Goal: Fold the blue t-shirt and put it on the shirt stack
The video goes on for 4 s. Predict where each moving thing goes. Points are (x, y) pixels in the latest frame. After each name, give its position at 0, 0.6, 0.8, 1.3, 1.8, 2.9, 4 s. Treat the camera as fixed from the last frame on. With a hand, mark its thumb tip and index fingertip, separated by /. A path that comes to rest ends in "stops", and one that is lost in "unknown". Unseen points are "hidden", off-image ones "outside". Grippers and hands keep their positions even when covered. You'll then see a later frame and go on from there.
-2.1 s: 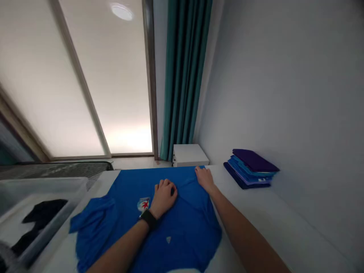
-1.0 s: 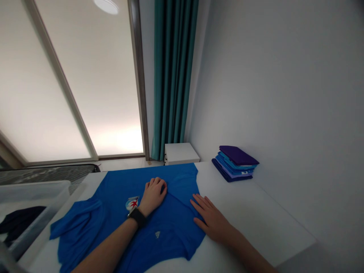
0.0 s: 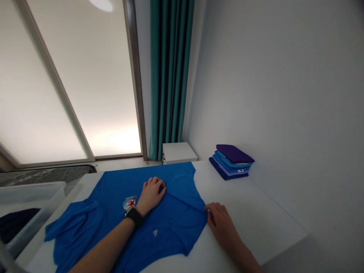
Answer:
right hand: (212, 213)/(205, 212) (205, 207)/(203, 210) (204, 206)/(202, 208) (211, 212)/(205, 208) (215, 217)/(210, 218) (209, 204)/(201, 204) (185, 187)/(188, 177)

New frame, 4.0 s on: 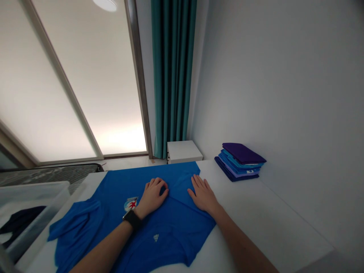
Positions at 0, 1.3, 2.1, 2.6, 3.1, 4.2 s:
left hand: (167, 189)/(167, 190) (185, 169)/(186, 170) (187, 184)/(188, 177) stops
right hand: (189, 189)/(192, 177) (189, 189)/(192, 177) (196, 183)/(196, 175) (203, 180)/(199, 175) (199, 171)/(198, 172) (202, 169)/(198, 169)

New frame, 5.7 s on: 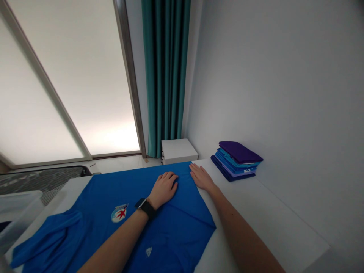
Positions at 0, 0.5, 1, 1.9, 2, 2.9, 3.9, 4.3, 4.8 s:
left hand: (177, 183)/(180, 179) (175, 183)/(178, 178) (175, 183)/(178, 179) (175, 183)/(178, 179) (175, 183)/(178, 179) (175, 183)/(178, 179) (176, 183)/(178, 179) (174, 182)/(176, 179) (197, 201)/(196, 186)
right hand: (191, 173)/(188, 166) (195, 168)/(193, 163) (188, 167)/(187, 161) (183, 194)/(186, 177) (183, 198)/(186, 181) (191, 217)/(189, 195) (205, 200)/(197, 191) (203, 204)/(199, 191) (202, 204)/(201, 190)

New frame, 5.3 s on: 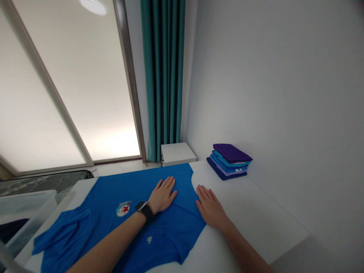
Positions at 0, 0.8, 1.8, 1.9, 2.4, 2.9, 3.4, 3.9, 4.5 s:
right hand: (196, 200)/(197, 188) (197, 200)/(196, 188) (191, 186)/(188, 176) (188, 187)/(188, 177) stops

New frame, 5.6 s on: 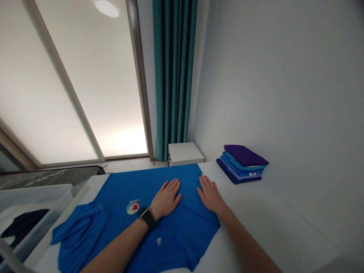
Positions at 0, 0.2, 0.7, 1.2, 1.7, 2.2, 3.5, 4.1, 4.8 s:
left hand: (182, 194)/(183, 182) (182, 195)/(182, 182) (182, 195)/(182, 182) (182, 195)/(182, 182) (182, 195)/(183, 183) (181, 195)/(183, 183) (181, 195)/(182, 183) (165, 198)/(166, 185) (140, 203)/(143, 191)
right hand: (198, 188)/(200, 177) (192, 189)/(194, 177) (189, 186)/(192, 176) (192, 187)/(195, 177) (193, 191)/(194, 180) (187, 192)/(189, 181) (185, 188)/(186, 177) (184, 190)/(186, 180) (183, 191)/(186, 180)

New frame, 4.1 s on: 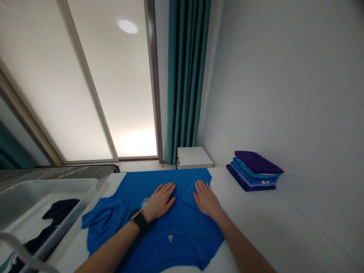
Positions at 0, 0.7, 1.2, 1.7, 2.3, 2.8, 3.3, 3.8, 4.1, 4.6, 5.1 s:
blue t-shirt: (163, 215) (163, 215) (163, 215) (154, 222) (148, 226) (148, 224) (155, 221) stops
left hand: (176, 198)/(177, 186) (154, 201)/(156, 190) (146, 202)/(149, 197) (107, 205)/(115, 198) (69, 204)/(79, 199) (59, 207)/(67, 202) (106, 207)/(112, 200) (99, 212)/(111, 200) (100, 213)/(112, 202) (105, 212)/(116, 199) (108, 209)/(116, 206)
right hand: (194, 193)/(196, 183) (193, 194)/(195, 183) (152, 203)/(152, 198) (152, 205)/(150, 199) (101, 227)/(99, 230) (99, 214)/(96, 216) (135, 194)/(130, 194) (118, 212)/(125, 207) (119, 210)/(112, 211) (131, 205)/(124, 211) (127, 202)/(124, 208)

